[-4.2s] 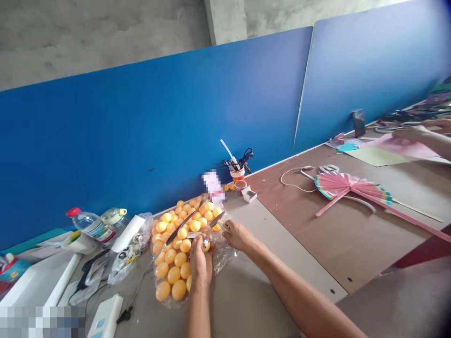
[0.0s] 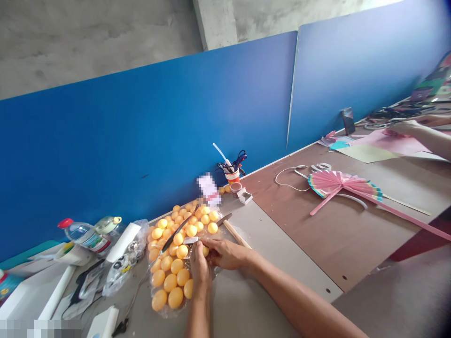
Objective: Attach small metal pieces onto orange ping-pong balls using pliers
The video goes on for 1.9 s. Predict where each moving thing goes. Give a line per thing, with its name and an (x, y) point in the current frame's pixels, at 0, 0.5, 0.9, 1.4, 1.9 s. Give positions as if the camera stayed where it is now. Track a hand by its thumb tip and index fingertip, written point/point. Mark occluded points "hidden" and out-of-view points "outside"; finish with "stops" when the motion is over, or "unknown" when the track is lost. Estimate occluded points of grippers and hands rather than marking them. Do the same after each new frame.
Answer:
orange ping-pong ball with metal pieces: (205, 251) (205, 250) (201, 246) (203, 242) (205, 241)
right hand: (215, 263)/(197, 244) (215, 265)/(198, 240) (212, 258)/(200, 235) (211, 250)/(201, 235) (211, 247)/(207, 243)

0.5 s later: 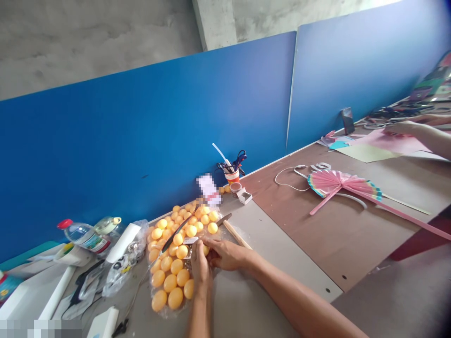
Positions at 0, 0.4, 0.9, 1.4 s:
right hand: (214, 265)/(198, 240) (212, 258)/(200, 236) (211, 250)/(201, 235) (211, 247)/(207, 243)

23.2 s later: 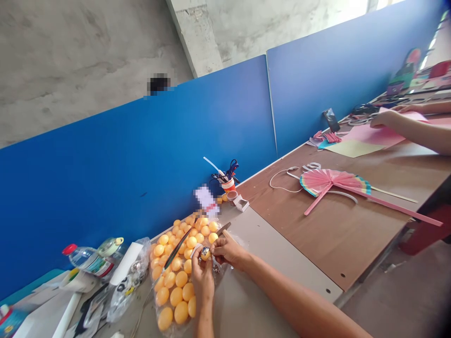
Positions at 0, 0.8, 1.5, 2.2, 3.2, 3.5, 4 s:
left hand: (209, 252)/(201, 247) (209, 253)/(203, 247) (210, 253)/(204, 247) (211, 255)/(206, 248) (209, 253)/(202, 246) (199, 254)/(194, 245) (196, 253)/(195, 249)
right hand: (209, 254)/(213, 252) (210, 254)/(213, 253) (210, 255)/(214, 254) (214, 255)/(215, 252) (212, 248)/(216, 246) (218, 256)/(211, 256) (219, 272)/(216, 273)

